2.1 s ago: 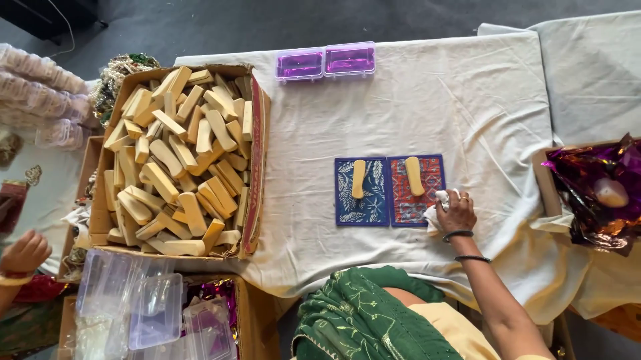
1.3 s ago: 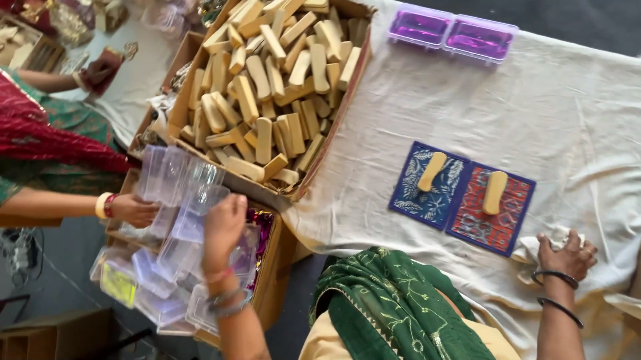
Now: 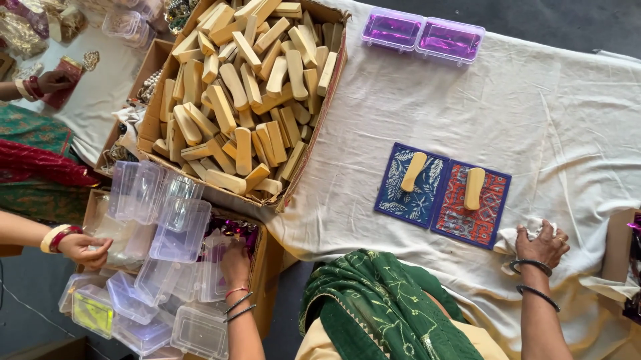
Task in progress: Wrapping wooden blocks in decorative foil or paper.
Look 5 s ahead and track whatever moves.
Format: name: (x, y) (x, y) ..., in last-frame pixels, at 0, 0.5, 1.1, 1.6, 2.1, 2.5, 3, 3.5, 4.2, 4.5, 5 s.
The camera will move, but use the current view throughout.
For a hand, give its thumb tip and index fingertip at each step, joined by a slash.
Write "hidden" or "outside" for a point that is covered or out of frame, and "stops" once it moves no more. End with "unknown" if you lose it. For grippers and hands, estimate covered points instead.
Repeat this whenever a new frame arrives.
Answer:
purple and silver foil sheet: (238, 233) (245, 231) (353, 199) (395, 216) (418, 218) (421, 225) (414, 214) (363, 206) (381, 197) (385, 194) (402, 213)
crumpled white rag: (521, 245) (522, 240) (538, 253) stops
left hand: (247, 246)/(245, 242) (249, 238)/(246, 232) (381, 202)/(385, 196) (421, 254)/(429, 243) (412, 257)/(418, 247) (395, 212)/(389, 200) (400, 195)/(401, 194) (366, 202)/(383, 199) (375, 191)/(393, 186) (379, 192)/(404, 193) (391, 199)/(390, 199)
right hand: (518, 228)/(542, 222) (516, 226)/(551, 214) (460, 212)/(466, 201) (435, 218)/(431, 216) (449, 214)/(449, 214) (452, 215)/(453, 213) (457, 214)/(457, 212) (434, 208)/(420, 206) (369, 219)/(387, 184) (363, 218)/(370, 188) (401, 209)/(417, 208)

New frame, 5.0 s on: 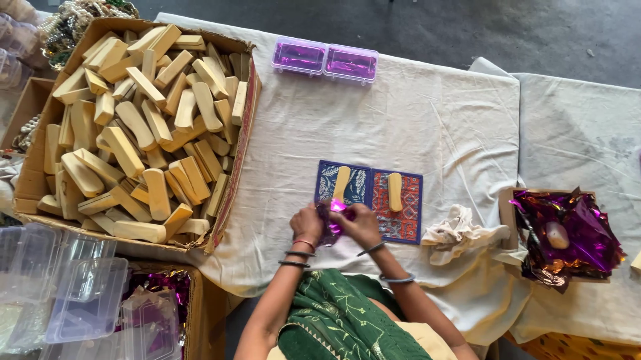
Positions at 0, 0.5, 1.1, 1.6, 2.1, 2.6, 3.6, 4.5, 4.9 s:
purple and silver foil sheet: (332, 220) (338, 218) (338, 220) (327, 231) (339, 187) (338, 186) (342, 197) (339, 200) (337, 198)
pale wooden block: (342, 183) (342, 183) (342, 183) (343, 179) (324, 199) (344, 197) (368, 180) (363, 197) (367, 187)
left hand: (318, 209)/(317, 209) (297, 213)/(285, 200) (339, 231)/(338, 215) (346, 246)/(338, 219) (356, 220)/(350, 198) (354, 214)/(350, 192) (365, 220)/(360, 191) (354, 218)/(353, 187) (361, 227)/(359, 197)
right hand: (333, 217)/(345, 213) (361, 209)/(359, 200) (342, 210)/(340, 199) (336, 188)/(355, 174) (334, 210)/(335, 200) (346, 208)/(354, 194) (369, 193)/(376, 178) (364, 208)/(373, 193) (368, 199)/(377, 190)

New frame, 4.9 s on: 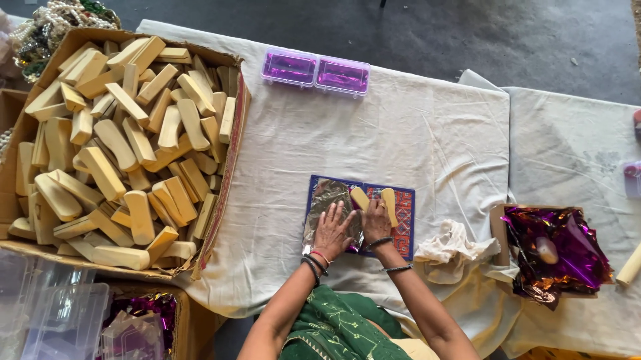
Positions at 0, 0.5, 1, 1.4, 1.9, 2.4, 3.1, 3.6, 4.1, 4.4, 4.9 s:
purple and silver foil sheet: (330, 210) (332, 205) (328, 202) (329, 211) (330, 213) (335, 214) (349, 227) stops
pale wooden block: (361, 199) (330, 218) (317, 207) (338, 196) (342, 195) (348, 197) (355, 199) (356, 197) (357, 203) (358, 198) (347, 199)
left hand: (353, 239)/(352, 209) (353, 230)/(350, 211) (346, 232)/(343, 213) (360, 244)/(352, 210) (362, 244)/(349, 209) (360, 246)/(351, 213) (351, 203)/(355, 188) (346, 202)/(353, 190) (346, 211)/(354, 195) (348, 206)/(355, 190) (329, 194)/(326, 175)
right hand: (360, 211)/(370, 202) (340, 226)/(347, 217) (320, 214)/(329, 204) (343, 204)/(351, 194) (349, 205)/(353, 194) (365, 215)/(375, 196) (367, 211)/(372, 208) (365, 211)/(371, 206) (375, 195)/(379, 197) (370, 198)/(373, 183) (356, 211)/(356, 194)

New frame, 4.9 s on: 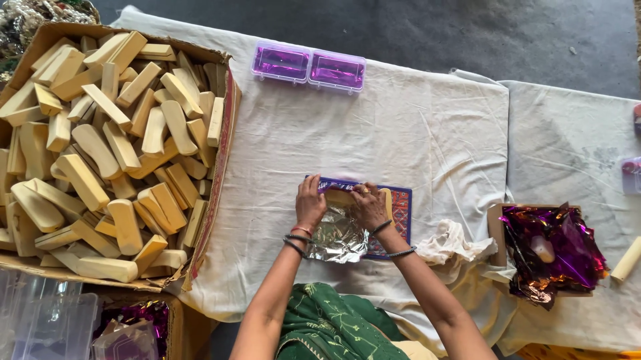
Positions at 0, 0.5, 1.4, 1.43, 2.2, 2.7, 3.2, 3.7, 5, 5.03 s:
purple and silver foil sheet: (339, 228) (341, 229) (343, 223) (343, 223) (340, 222) (340, 223) (340, 225) (339, 214) stops
left hand: (321, 194)/(318, 174) (330, 193)/(333, 189) (328, 205)/(330, 201) (327, 206)/(330, 201) (324, 209)/(326, 204) (338, 208)/(339, 188) (335, 208)/(336, 196) (329, 213)/(334, 199) (337, 215)/(331, 206) (337, 215)/(331, 206)
right hand: (349, 211)/(349, 193) (352, 211)/(351, 193) (373, 205)/(373, 201) (372, 206)/(373, 202) (357, 207)/(361, 201) (357, 208)/(361, 200) (356, 211)/(360, 200) stops

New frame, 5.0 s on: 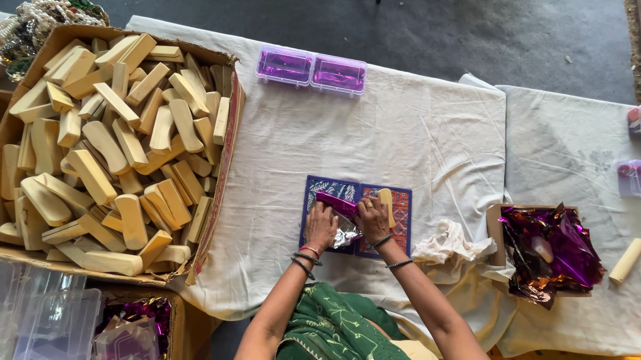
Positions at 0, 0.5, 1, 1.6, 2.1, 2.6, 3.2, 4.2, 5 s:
purple and silver foil sheet: (340, 218) (335, 216) (341, 219) (342, 220) (330, 215) (330, 214) (330, 208) stops
left hand: (337, 217)/(331, 208) (337, 228)/(333, 212) (328, 209)/(331, 205) (328, 208)/(332, 204) (338, 247)/(336, 230) (336, 245)/(339, 235) (340, 242)/(346, 233) (347, 250)/(348, 231) (343, 253)/(348, 230)
right hand: (354, 216)/(358, 205) (354, 215)/(356, 208) (352, 216)/(354, 208) (354, 219)/(363, 204) (341, 218)/(346, 199) (342, 211)/(347, 200) (344, 207)/(350, 195) (347, 204)/(346, 191) (344, 211)/(347, 196)

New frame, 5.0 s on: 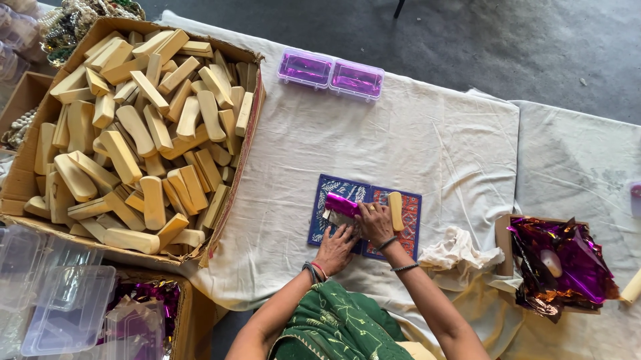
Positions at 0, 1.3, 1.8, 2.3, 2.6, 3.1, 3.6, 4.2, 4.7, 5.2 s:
purple and silver foil sheet: (343, 209) (342, 217) (344, 218) (352, 170) (351, 168) (360, 167) stops
pale wooden block: (396, 211) (396, 211) (396, 211) (396, 211) (396, 211) (404, 208) (401, 225) (404, 226) (397, 220) (399, 217)
left hand: (352, 257)/(358, 234) (348, 257)/(353, 238) (331, 233)/(330, 229) (323, 242)/(323, 238) (326, 243)/(325, 239) (325, 245)/(325, 239) (309, 249)/(309, 241) (122, 233)/(118, 232) (157, 295)/(142, 290) (147, 285)/(150, 286)
right hand: (355, 215)/(359, 200) (355, 228)/(358, 221) (358, 227)/(358, 211) (363, 180)/(363, 168) (363, 178)/(363, 165) (397, 199)/(407, 189) (404, 228)/(407, 211) (406, 230)/(422, 217) (404, 224)/(418, 214) (405, 225)/(420, 213)

